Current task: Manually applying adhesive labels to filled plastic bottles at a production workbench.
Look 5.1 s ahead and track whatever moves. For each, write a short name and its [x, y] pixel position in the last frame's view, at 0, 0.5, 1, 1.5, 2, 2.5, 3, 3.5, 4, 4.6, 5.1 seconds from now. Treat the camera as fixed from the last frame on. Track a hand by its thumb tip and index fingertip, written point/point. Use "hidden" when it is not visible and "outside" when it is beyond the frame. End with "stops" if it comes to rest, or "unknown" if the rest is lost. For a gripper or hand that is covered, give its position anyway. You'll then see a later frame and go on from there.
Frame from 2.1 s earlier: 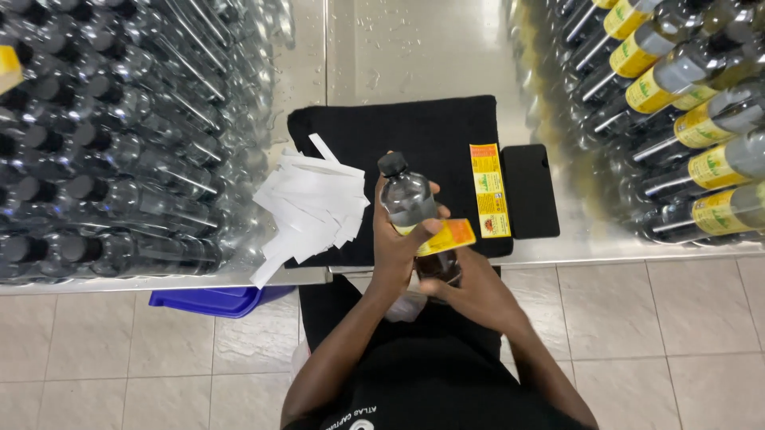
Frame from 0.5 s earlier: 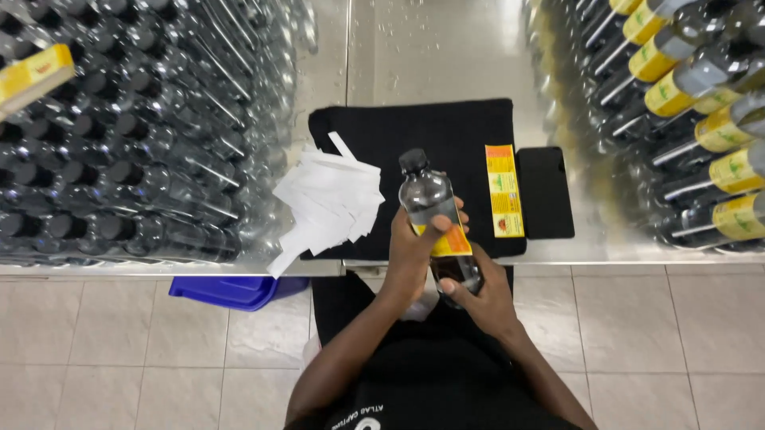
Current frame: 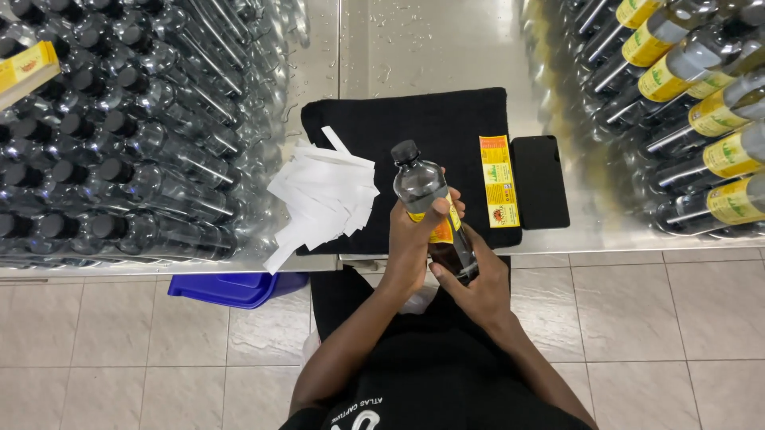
clear bottle with yellow label: [435, 213] [440, 215] [464, 216] [588, 239] [671, 151] [680, 116] [663, 103] stops
left hand: [450, 199]/[443, 182] [470, 209]/[446, 187] [503, 264]/[466, 203] [587, 290]/[564, 196] [501, 247]/[484, 195] [467, 238]/[451, 196] [362, 221]/[351, 195] [282, 210]/[285, 204] [297, 234]/[302, 229] [390, 285]/[399, 281] [413, 198]/[400, 169]
right hand: [426, 263]/[457, 224] [431, 263]/[466, 226] [453, 262]/[491, 228] [548, 253]/[585, 243] [606, 174]/[658, 171] [623, 143]/[675, 142] [470, 92]/[496, 103] unknown

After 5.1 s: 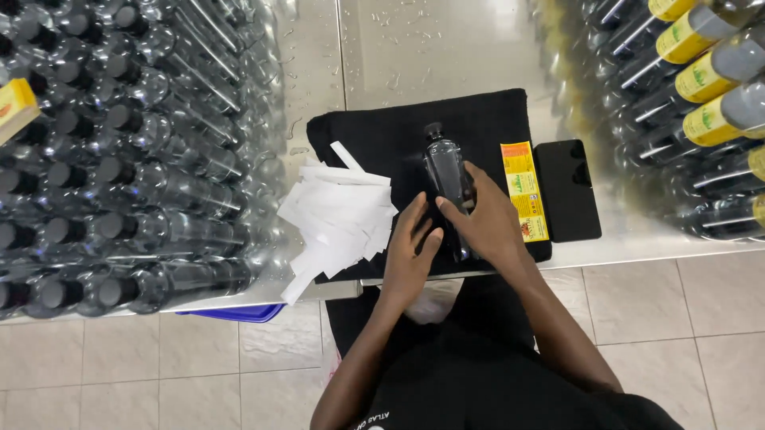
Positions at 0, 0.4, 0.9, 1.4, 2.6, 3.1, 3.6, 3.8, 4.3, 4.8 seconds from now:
clear bottle with black cap: [448, 185] [436, 185] [413, 198] [456, 188] [456, 190] [456, 192] [460, 198] stops
yellow adhesive label: [524, 191] [524, 191] [524, 191] [524, 191] [524, 191] [524, 191] [521, 192] [523, 195] [549, 238] [534, 260]
left hand: [439, 229]/[422, 195] [435, 218]/[417, 190] [428, 226]/[388, 198] [456, 221]/[433, 192] [458, 222]/[430, 193] [458, 222]/[426, 190] [448, 229]/[420, 192] [459, 241]/[448, 208] [500, 247]/[488, 216] [512, 267]/[507, 248]
right hand: [436, 199]/[465, 166] [439, 212]/[456, 182] [427, 221]/[428, 205] [458, 231]/[472, 194] [465, 226]/[473, 195] [474, 228]/[484, 199] [521, 250]/[518, 229] [543, 250]/[536, 238] [612, 263]/[626, 248] [520, 271]/[530, 248]

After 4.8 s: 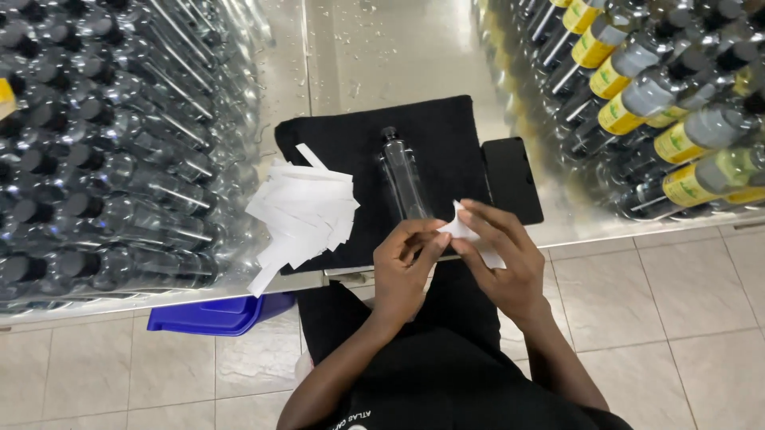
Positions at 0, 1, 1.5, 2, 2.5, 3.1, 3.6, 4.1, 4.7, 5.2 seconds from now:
yellow adhesive label: [471, 234] [462, 237] [458, 225] [432, 231] [456, 235] [471, 234] [473, 267] [457, 274] [352, 210] [393, 227]
white label backing paper: hidden hidden [449, 228] [437, 239] [447, 253] [468, 260] [467, 274] [454, 278] [318, 203] [346, 230]
left hand: [447, 236]/[444, 221] [460, 237]/[455, 228] [429, 227]/[426, 219] [410, 211]/[411, 197] [427, 231]/[427, 216] [433, 250]/[454, 232] [481, 283]/[479, 250] [455, 264]/[469, 258] [290, 193]/[305, 186] [301, 205]/[318, 202]
right hand: [452, 238]/[459, 215] [470, 229]/[462, 230] [494, 222]/[486, 229] [525, 237]/[511, 236] [493, 229]/[491, 223] [511, 232]/[510, 231] [482, 267]/[483, 261] [466, 275]/[470, 268] [468, 236]/[465, 235] [407, 238]/[403, 217]

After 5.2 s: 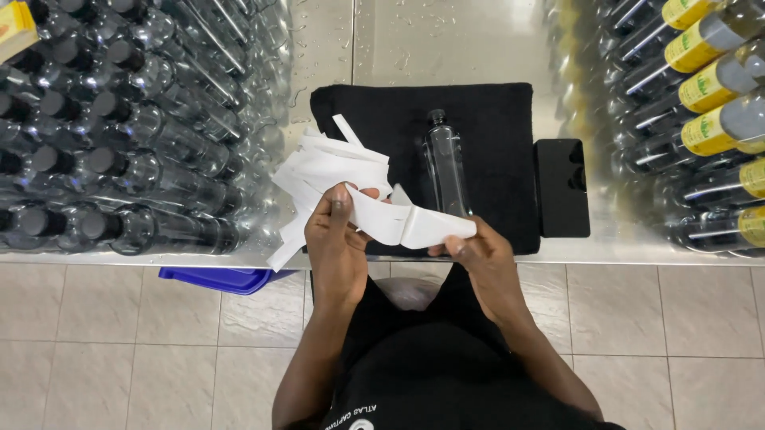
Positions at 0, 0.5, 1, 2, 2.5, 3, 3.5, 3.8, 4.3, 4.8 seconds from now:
yellow adhesive label: [436, 228] [465, 224] [549, 209] [446, 234] [453, 233] [451, 188] [448, 179] [450, 172] stops
white label backing paper: [378, 217] [350, 189] [312, 167] [325, 174] stops
left hand: [340, 192]/[356, 188] [287, 172]/[295, 164] [303, 154]/[287, 143] [419, 222]/[413, 213] [425, 223]/[421, 231] [423, 184]/[424, 192] [416, 173]/[422, 185] [418, 163]/[423, 174] stops
right hand: [448, 241]/[444, 215] [503, 244]/[500, 232] [542, 226]/[548, 204] [499, 274]/[514, 224] [483, 228]/[483, 233] [486, 179]/[482, 183] [478, 164]/[479, 175] [478, 159]/[480, 167] stops

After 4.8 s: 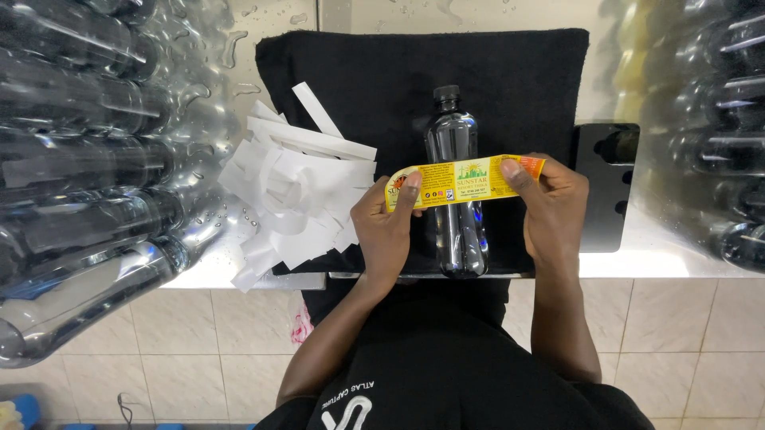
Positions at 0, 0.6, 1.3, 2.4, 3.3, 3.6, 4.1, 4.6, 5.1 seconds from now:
clear bottle with black cap: [457, 183] [457, 183] [457, 183] [457, 183] [457, 183] [457, 183] [453, 180] [519, 212] [549, 219]
yellow adhesive label: [463, 182] [466, 181] [465, 181] [466, 179] [463, 180] [462, 179] [456, 178] [508, 249] [544, 262]
left hand: [421, 180]/[425, 189] [426, 181]/[429, 191] [422, 183]/[426, 195] [431, 173]/[424, 191] [431, 187]/[427, 191] [432, 187]/[418, 172] [423, 188]/[399, 157] [428, 293]/[407, 222] [418, 397]/[396, 378]
right hand: [503, 163]/[500, 168] [509, 163]/[504, 167] [506, 164]/[502, 169] [494, 154]/[499, 165] [491, 165]/[492, 171] [490, 169]/[491, 168] [461, 245]/[486, 218] [472, 317]/[506, 242] [482, 316]/[547, 256]

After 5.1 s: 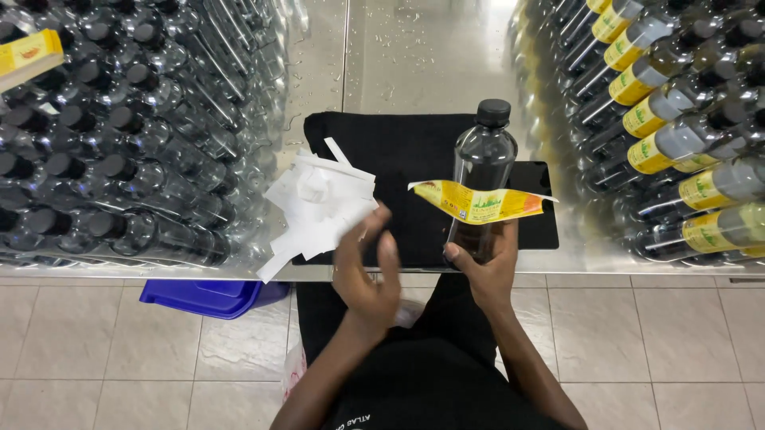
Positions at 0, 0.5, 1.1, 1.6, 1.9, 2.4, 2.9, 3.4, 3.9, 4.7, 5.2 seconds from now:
clear bottle with black cap: [482, 185] [480, 201] [410, 212] [409, 223] [412, 225] [432, 231] [444, 235] [448, 235] [444, 232] [442, 258] [451, 259]
yellow adhesive label: [480, 204] [478, 230] [412, 222] [410, 232] [416, 236] [440, 235] [454, 237] [456, 241] [450, 244] [447, 271] [454, 271]
left hand: [397, 240]/[383, 217] [449, 225]/[446, 202] [356, 218]/[404, 182] [338, 227]/[387, 153] [342, 218]/[385, 146] [447, 213]/[434, 167] [487, 257]/[449, 196] [492, 264]/[456, 210] [463, 225]/[455, 205] [486, 283]/[457, 241] [482, 278]/[464, 241]
right hand: [446, 247]/[485, 208] [437, 236]/[478, 211] [422, 243]/[453, 210] [413, 272]/[446, 223] [417, 276]/[437, 233] [460, 258]/[431, 234] [473, 269]/[451, 239] [473, 274]/[456, 244] [464, 279]/[476, 214] [460, 309]/[494, 243] [462, 309]/[502, 251]

